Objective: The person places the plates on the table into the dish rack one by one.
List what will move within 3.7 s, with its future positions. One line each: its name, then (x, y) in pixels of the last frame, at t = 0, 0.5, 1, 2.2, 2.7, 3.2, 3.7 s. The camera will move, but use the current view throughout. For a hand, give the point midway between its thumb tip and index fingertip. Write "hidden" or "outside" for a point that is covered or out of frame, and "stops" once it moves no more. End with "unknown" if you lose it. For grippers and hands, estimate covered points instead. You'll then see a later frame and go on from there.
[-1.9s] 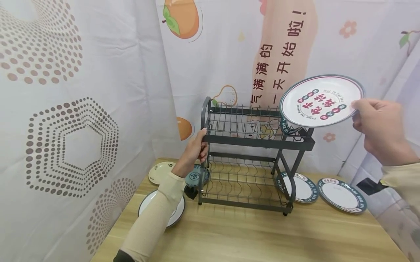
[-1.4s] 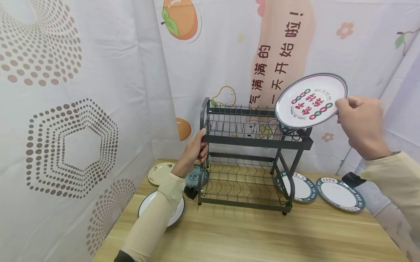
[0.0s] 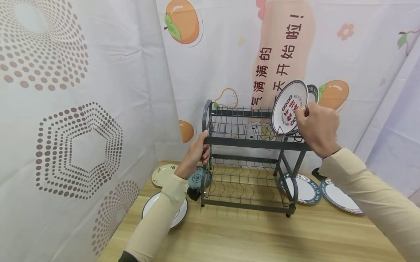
right hand: (309, 114) (304, 116) (303, 118) (311, 135) (323, 147) (338, 154) (345, 165)

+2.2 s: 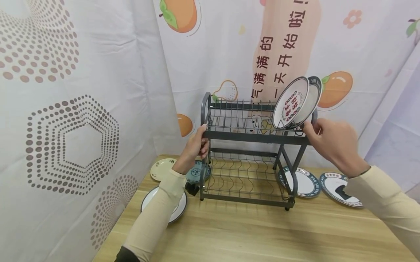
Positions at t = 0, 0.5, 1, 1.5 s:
right hand: (312, 130) (325, 143) (340, 150) (347, 161)

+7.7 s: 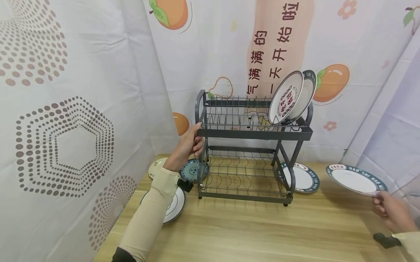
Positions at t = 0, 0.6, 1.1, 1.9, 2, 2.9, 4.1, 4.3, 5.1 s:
white plate with teal lettered rim: (356, 180) (353, 180) (350, 179) (346, 176) (346, 176) (345, 174) (347, 171) (348, 170) (348, 164)
right hand: (379, 198) (377, 198) (376, 195) (373, 192) (373, 191) (372, 189) (376, 186) (377, 185) (379, 176)

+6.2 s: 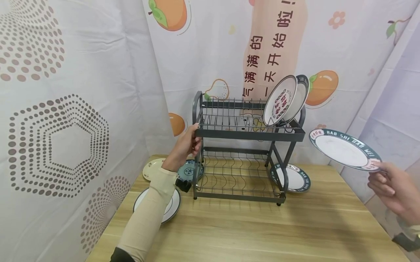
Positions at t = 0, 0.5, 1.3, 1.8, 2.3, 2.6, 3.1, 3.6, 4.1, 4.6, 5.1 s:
white plate with teal lettered rim: (345, 150) (348, 146) (349, 139) (348, 136) (345, 131) (342, 129) (335, 124) (329, 118) (320, 114) (312, 109) (302, 102)
right hand: (372, 163) (375, 158) (378, 153) (378, 149) (376, 144) (374, 144) (369, 140) (361, 136) (351, 130) (344, 126) (333, 117)

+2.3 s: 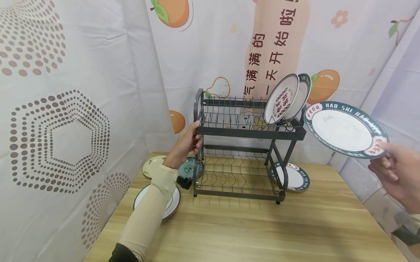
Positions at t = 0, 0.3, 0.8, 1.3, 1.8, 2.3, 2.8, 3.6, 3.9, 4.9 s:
white plate with teal lettered rim: (346, 130) (343, 129) (336, 123) (331, 118) (321, 113) (314, 108) (304, 101) (287, 94) (279, 93) (269, 99)
right hand: (377, 144) (375, 144) (370, 140) (362, 136) (352, 129) (346, 125) (335, 117) (311, 103) (299, 99) (284, 105)

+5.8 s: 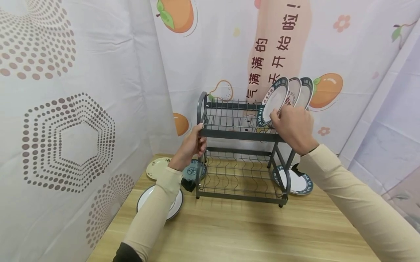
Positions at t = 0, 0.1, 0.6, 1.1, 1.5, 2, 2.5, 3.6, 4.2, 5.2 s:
right hand: (281, 116) (281, 117) (277, 121) (282, 130) (292, 137) (300, 144) (309, 152) (320, 167) (319, 179) (312, 195)

